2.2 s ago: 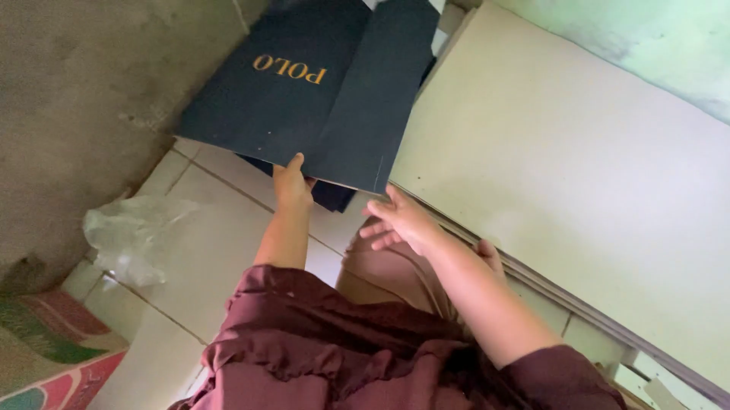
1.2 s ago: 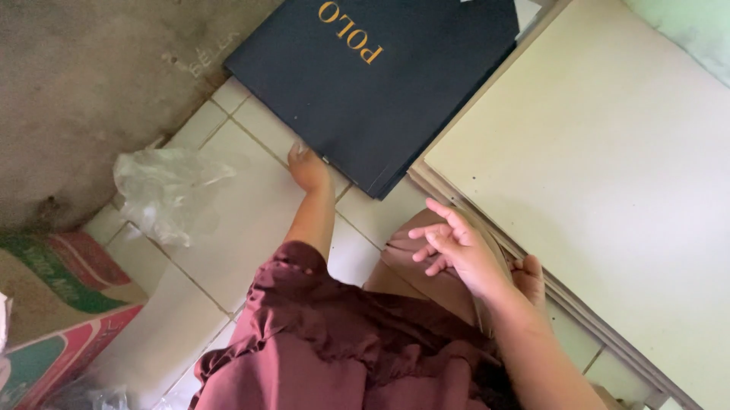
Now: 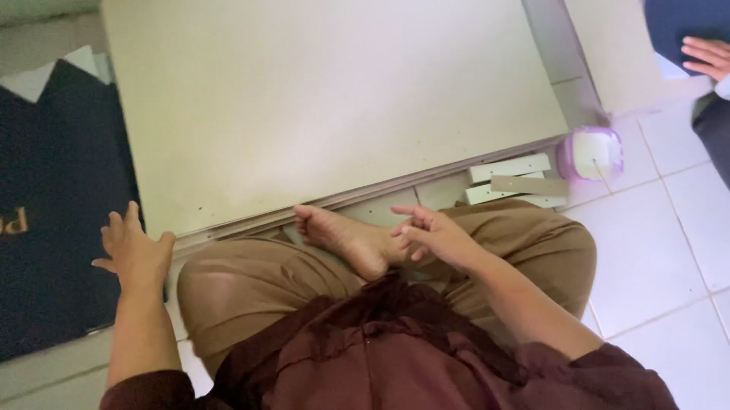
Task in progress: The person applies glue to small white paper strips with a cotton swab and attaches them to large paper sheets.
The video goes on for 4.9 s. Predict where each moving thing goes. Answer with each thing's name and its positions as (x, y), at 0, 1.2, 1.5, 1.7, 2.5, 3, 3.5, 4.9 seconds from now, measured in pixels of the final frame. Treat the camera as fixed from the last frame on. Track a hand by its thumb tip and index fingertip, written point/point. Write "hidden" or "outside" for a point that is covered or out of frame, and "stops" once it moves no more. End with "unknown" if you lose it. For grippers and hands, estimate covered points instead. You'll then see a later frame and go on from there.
white paper strip with two holes: (529, 186) (504, 173) (500, 171) (501, 169) (515, 138) (513, 136) (444, 145) (479, 147)
large cream paper sheet: (325, 91) (325, 91) (325, 91) (325, 91) (311, 83) (324, 70) (323, 50) (331, 76)
left hand: (167, 238)/(130, 206) (357, 210)/(360, 181) (361, 220)/(365, 190) (365, 218)/(369, 191) (389, 175)/(392, 153) (354, 160)/(362, 143) (330, 135)/(343, 130) (434, 142)/(444, 154)
right hand: (402, 229)/(393, 208) (512, 179)/(508, 167) (512, 180)/(507, 161) (513, 174)/(510, 168) (518, 144)/(516, 150) (517, 143)/(518, 149) (443, 151)/(442, 140) (459, 155)/(466, 153)

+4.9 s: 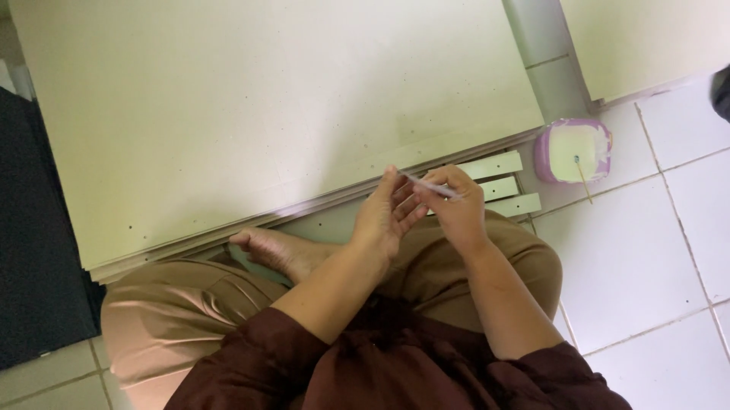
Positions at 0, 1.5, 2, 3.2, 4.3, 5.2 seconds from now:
white paper strip with two holes: (430, 186) (369, 328) (353, 305) (345, 292) (327, 276) (324, 269)
blue-tipped glue swab: (583, 180) (604, 176) (629, 192) (626, 206) (361, 258) (319, 293)
left hand: (391, 169)/(407, 179) (365, 328)/(383, 325) (348, 302)/(365, 298) (335, 284)/(353, 285) (304, 278)/(332, 284) (243, 265)/(323, 264)
right hand: (418, 186)/(425, 184) (624, 181)/(612, 174) (651, 210)/(635, 200) (642, 226)/(642, 215) (408, 254)/(398, 241) (350, 291)/(345, 282)

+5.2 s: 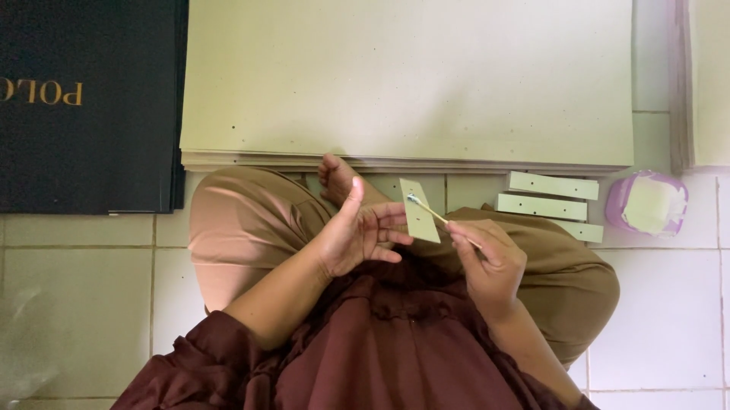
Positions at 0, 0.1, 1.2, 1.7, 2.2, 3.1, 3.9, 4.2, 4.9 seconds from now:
white paper strip with two holes: (420, 211) (418, 212) (426, 198) (415, 193) (414, 197) (416, 194) (415, 196) (413, 202) (408, 191)
blue-tipped glue swab: (439, 218) (431, 219) (424, 222) (455, 206) (440, 217) (421, 232) (449, 218) (446, 189) (454, 217)
left hand: (353, 181)/(414, 209) (387, 205)/(412, 207) (398, 235)/(407, 207) (391, 229)/(401, 201) (392, 230)/(403, 202) (389, 233)/(400, 202) (388, 234)/(401, 201) (387, 239)/(399, 205) (383, 230)/(393, 196)
right hand: (451, 232)/(450, 223) (442, 239)/(438, 231) (447, 244)/(443, 236) (482, 235)/(476, 226) (463, 245)/(458, 238) (450, 250)/(444, 247) (478, 242)/(471, 237) (473, 213)/(467, 207) (478, 238)/(473, 234)

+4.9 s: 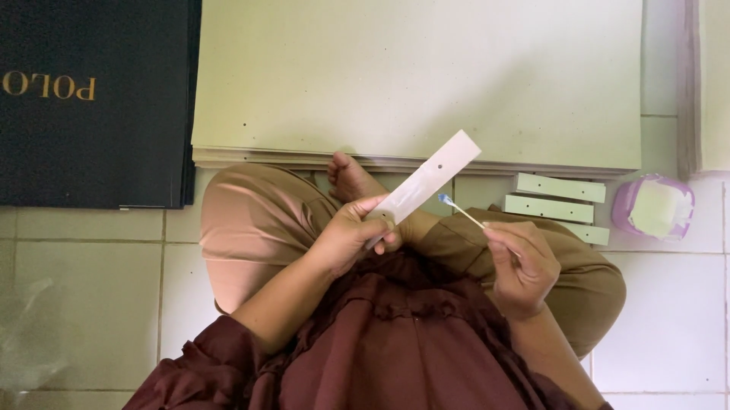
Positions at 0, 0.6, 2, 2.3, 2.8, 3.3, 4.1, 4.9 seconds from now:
white paper strip with two holes: (419, 188) (419, 194) (423, 198) (432, 206) (440, 197) (371, 192) (322, 115) (338, 60)
blue-tipped glue swab: (465, 214) (442, 202) (445, 212) (519, 193) (669, 202) hidden hidden hidden
large cream paper sheet: (419, 57) (419, 57) (419, 57) (419, 57) (419, 57) (419, 57) (366, 63) (352, 43)
left hand: (393, 226)/(403, 193) (395, 231)/(405, 198) (398, 234)/(410, 200) (402, 234)/(408, 200) (411, 215)/(418, 194) (343, 212)/(357, 191) (192, 126)/(202, 127) (227, 113)/(219, 135)
right hand: (490, 235)/(484, 231) (467, 226)/(458, 221) (473, 239)/(466, 230) (552, 222)/(548, 216) (670, 217)/(707, 195) (418, 168)/(422, 170) (360, 127)/(360, 122) (326, 125)/(331, 127)

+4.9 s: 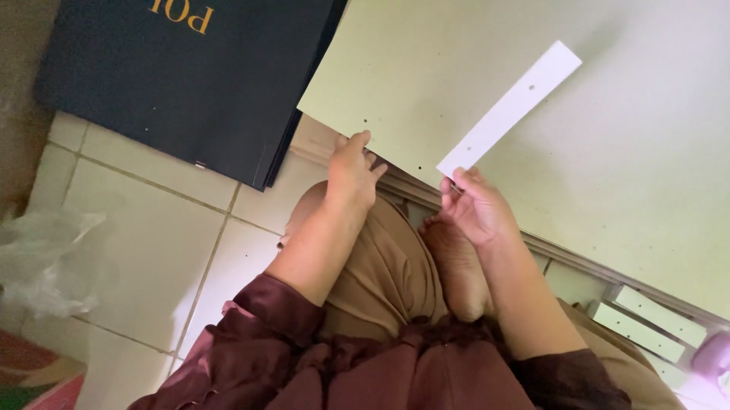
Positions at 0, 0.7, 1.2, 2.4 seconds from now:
white paper strip with two holes: (505, 113) (512, 139) (505, 124) (469, 160)
large cream paper sheet: (542, 108) (533, 126) stops
left hand: (368, 130)/(338, 139) (449, 167)/(441, 136) (441, 162)/(450, 122) (302, 199)/(318, 194)
right hand: (457, 173)/(461, 177) (424, 163)/(433, 171) (428, 175)/(438, 174) (503, 179)/(519, 163)

